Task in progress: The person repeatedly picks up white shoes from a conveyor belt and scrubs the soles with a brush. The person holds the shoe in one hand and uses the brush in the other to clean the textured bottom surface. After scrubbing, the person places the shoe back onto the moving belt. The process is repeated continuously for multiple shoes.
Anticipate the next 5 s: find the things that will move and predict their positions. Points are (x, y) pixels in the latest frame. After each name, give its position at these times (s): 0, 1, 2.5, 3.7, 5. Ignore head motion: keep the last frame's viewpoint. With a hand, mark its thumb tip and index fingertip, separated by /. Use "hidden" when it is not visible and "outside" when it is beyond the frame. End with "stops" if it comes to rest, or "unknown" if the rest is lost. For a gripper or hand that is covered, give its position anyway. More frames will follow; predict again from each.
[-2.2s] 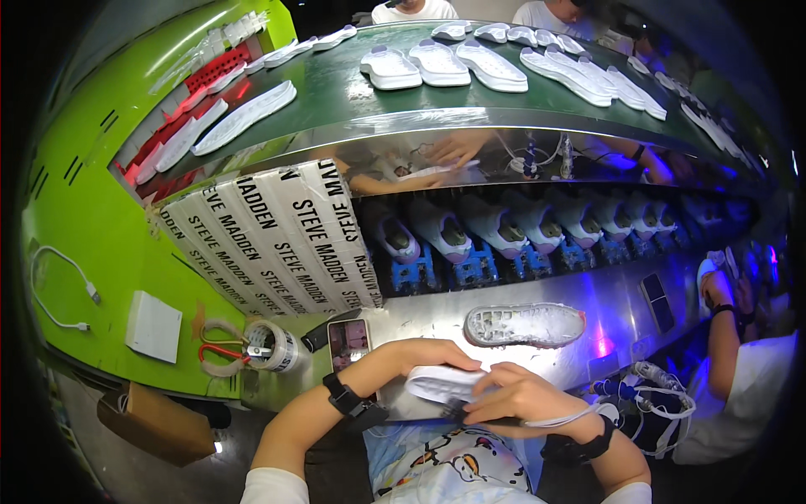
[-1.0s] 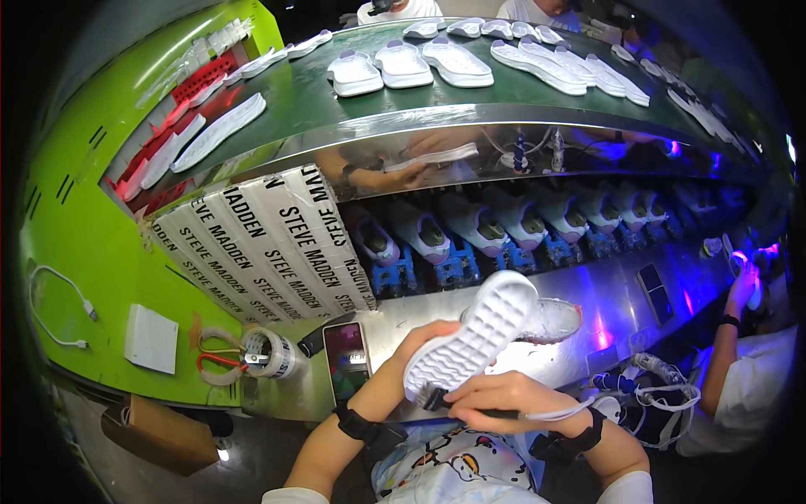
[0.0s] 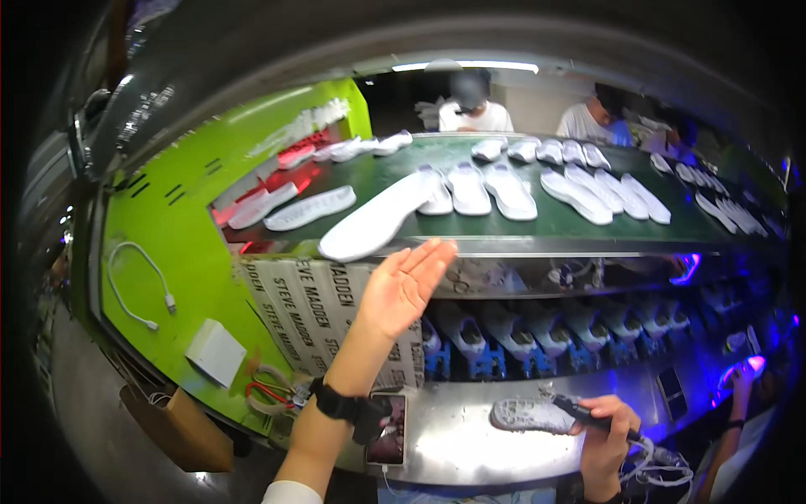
black brush with tube: (592, 420) (590, 433) (524, 452) (546, 470) (625, 416)
white shoe sole: (380, 215) (364, 203) stops
white shoe sole: (435, 194) (451, 342) (499, 418) (527, 433) (379, 187)
white shoe sole: (469, 189) (469, 189) (469, 189) (469, 189) (449, 238)
left hand: (413, 249)/(444, 250) (434, 357)/(447, 340) (479, 414)/(511, 410) (531, 421)/(535, 434) (432, 257)/(428, 233)
right hand: (623, 411)/(589, 420) (577, 445)/(577, 428) (523, 452)/(521, 436) (533, 471)/(526, 468) (623, 427)/(623, 409)

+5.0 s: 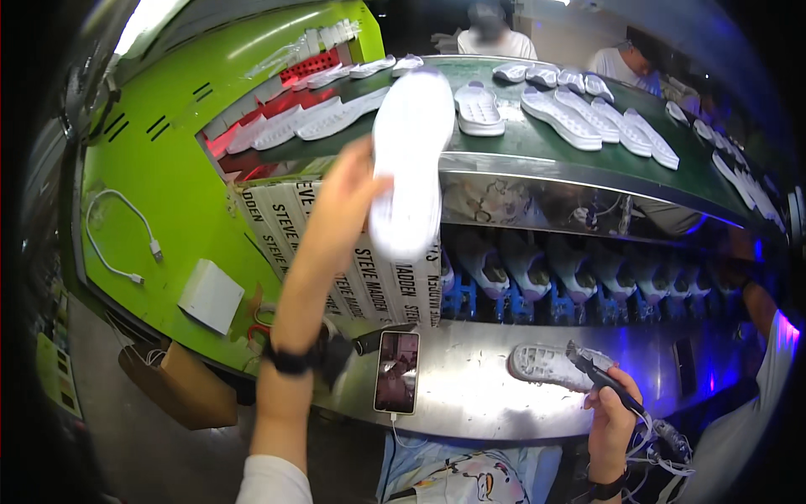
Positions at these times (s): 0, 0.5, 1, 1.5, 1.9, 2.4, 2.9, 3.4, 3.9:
black brush with tube: (607, 382) (527, 405) (502, 427) (551, 405) (495, 425) (551, 425) (578, 427) (638, 393) (629, 385)
white shoe sole: (411, 164) (486, 379) (506, 381) (504, 389) (485, 368) (513, 366) (527, 396) (492, 215) (339, 110)
white shoe sole: (479, 108) (479, 108) (479, 108) (479, 108) (479, 108) (479, 108) (479, 108) (479, 108) (447, 96)
left hand: (395, 185)/(395, 158) (456, 371)/(491, 372) (487, 361)/(506, 371) (474, 362)/(506, 370) (466, 361)/(498, 352) (492, 356)/(525, 365) (534, 383)/(536, 396) (494, 207)/(529, 210) (433, 90)/(422, 93)
right hand: (603, 395)/(606, 373) (510, 402)/(513, 380) (496, 436)/(483, 419) (544, 414)/(541, 397) (482, 428)/(479, 412) (519, 426)/(510, 428) (549, 430)/(543, 431) (678, 387)/(641, 399) (629, 396)/(634, 375)

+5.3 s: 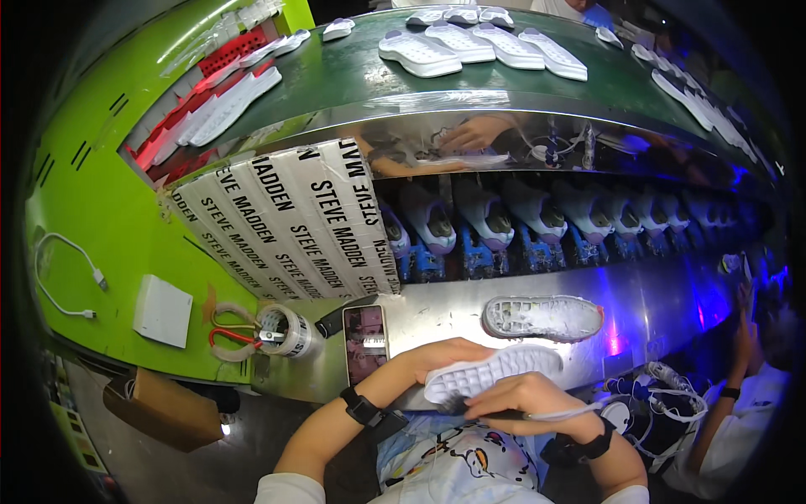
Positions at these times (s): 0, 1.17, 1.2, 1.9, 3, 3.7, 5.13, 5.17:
black brush with tube: (494, 412) (502, 386) (491, 370) (516, 407) (577, 341) (521, 392) stops
white shoe sole: (494, 374) (457, 320) (458, 319) (511, 354) (231, 96) stops
white shoe sole: (419, 54) (419, 54) (419, 54) (419, 54) (419, 54) (401, 273) (489, 343) (484, 343)
left hand: (488, 349)/(502, 361) (433, 314)/(479, 304) (430, 315)/(477, 302) (497, 335)/(509, 347) (350, 24)/(336, 58) (364, 288)/(421, 270) (463, 332)/(502, 328) (461, 335)/(498, 327)
right hand: (493, 423)/(475, 415) (477, 380)/(468, 371) (484, 367)/(474, 360) (505, 414)/(499, 404) (615, 331)/(582, 329) (516, 409)/(510, 388) (531, 392)/(527, 373) (521, 388)/(518, 369)

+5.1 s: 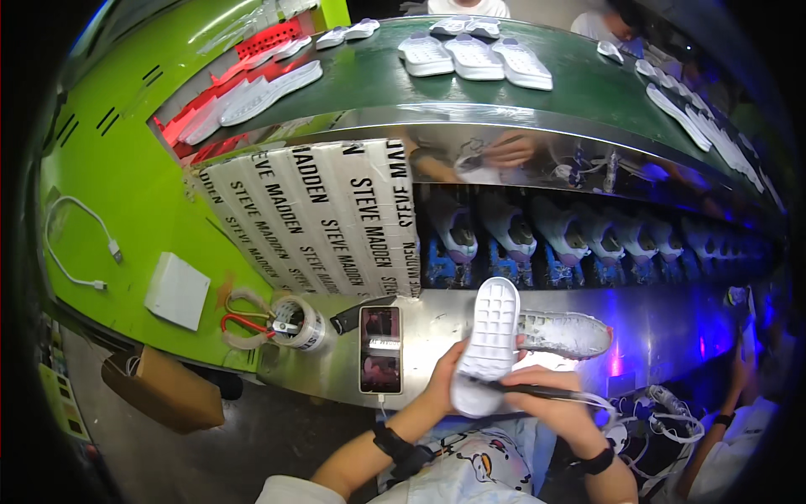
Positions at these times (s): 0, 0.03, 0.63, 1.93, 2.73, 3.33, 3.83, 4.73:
black brush with tube: (519, 389) (516, 385) (510, 384) (628, 367) (604, 331) (550, 380) (514, 413) (541, 399)
white shoe sole: (487, 346) (483, 346) (470, 334) (349, 85) (261, 71) stops
white shoe sole: (426, 55) (426, 55) (426, 55) (426, 55) (371, 50) (490, 353) (487, 330) (505, 351)
left hand: (463, 336)/(500, 333) (461, 338)/(496, 332) (451, 320)/(496, 318) (365, 111)/(415, 99) (372, 61)/(354, 68) (459, 348)/(492, 341) (458, 330)/(496, 324) (483, 342)/(522, 337)
right hand: (527, 390)/(524, 373) (518, 387)/(516, 369) (488, 390)/(477, 386) (656, 371)/(620, 372) (614, 345)/(612, 321) (531, 378)/(534, 360) (496, 418)/(490, 401) (540, 399)/(534, 385)

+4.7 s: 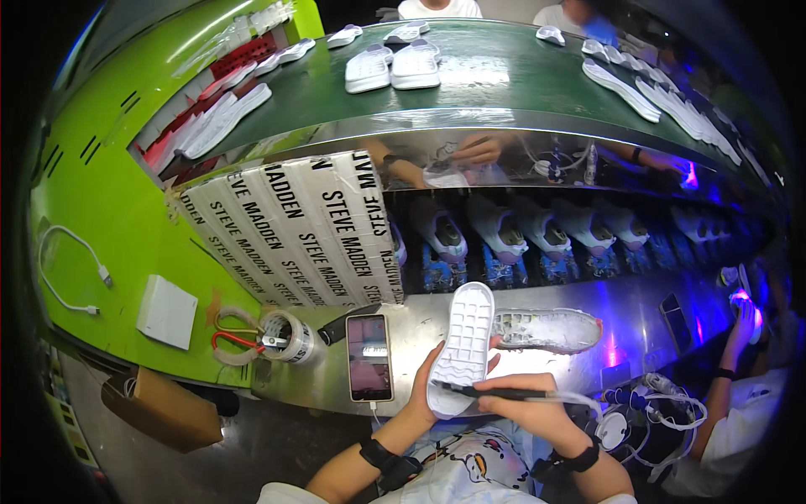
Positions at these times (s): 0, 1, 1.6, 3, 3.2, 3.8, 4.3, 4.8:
black brush with tube: (495, 393) (515, 412) (577, 358) (492, 409) (503, 403) (521, 417) (542, 355) (525, 386)
white shoe sole: (462, 349) (498, 356) (495, 350) (249, 89) stops
white shoe sole: (368, 69) (368, 69) (368, 69) (489, 351) (489, 345) (511, 388) (494, 353) (491, 329)
left hand: (443, 342)/(481, 335) (480, 341)/(502, 339) (495, 333)/(507, 343) (453, 354)/(484, 348) (452, 347)/(487, 339) (512, 365)/(517, 378) (468, 344)/(501, 334) (462, 318)/(509, 320)
right hand: (494, 393)/(487, 379) (491, 416)/(482, 409) (569, 364)/(558, 365) (501, 398)/(498, 382) (494, 408)/(489, 391) (518, 426)/(503, 417) (521, 377)/(519, 361) (509, 390)/(494, 391)

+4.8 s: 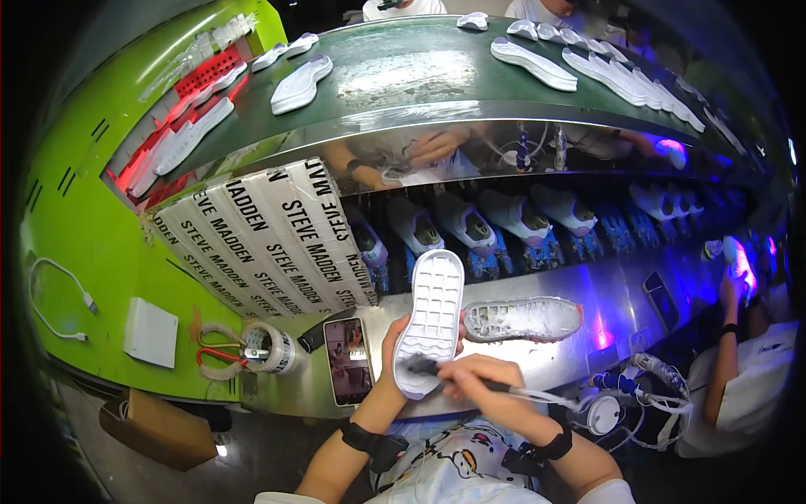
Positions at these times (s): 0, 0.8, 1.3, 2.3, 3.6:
black brush with tube: (469, 377) (518, 389) (578, 341) (507, 376) (502, 385)
white shoe sole: (429, 324) (470, 354) (225, 96) (209, 114) (209, 114)
white shoe sole: (300, 84) (300, 84) (300, 84) (475, 351) (460, 354)
left hand: (407, 315)/(456, 313) (475, 337)/(476, 348) (285, 120)/(331, 102) (440, 350)/(475, 345) (437, 344)/(472, 332)
right hand: (452, 382)/(439, 383) (513, 390)/(506, 391) (616, 342)/(580, 344) (495, 381)/(492, 368) (496, 389)/(489, 371)

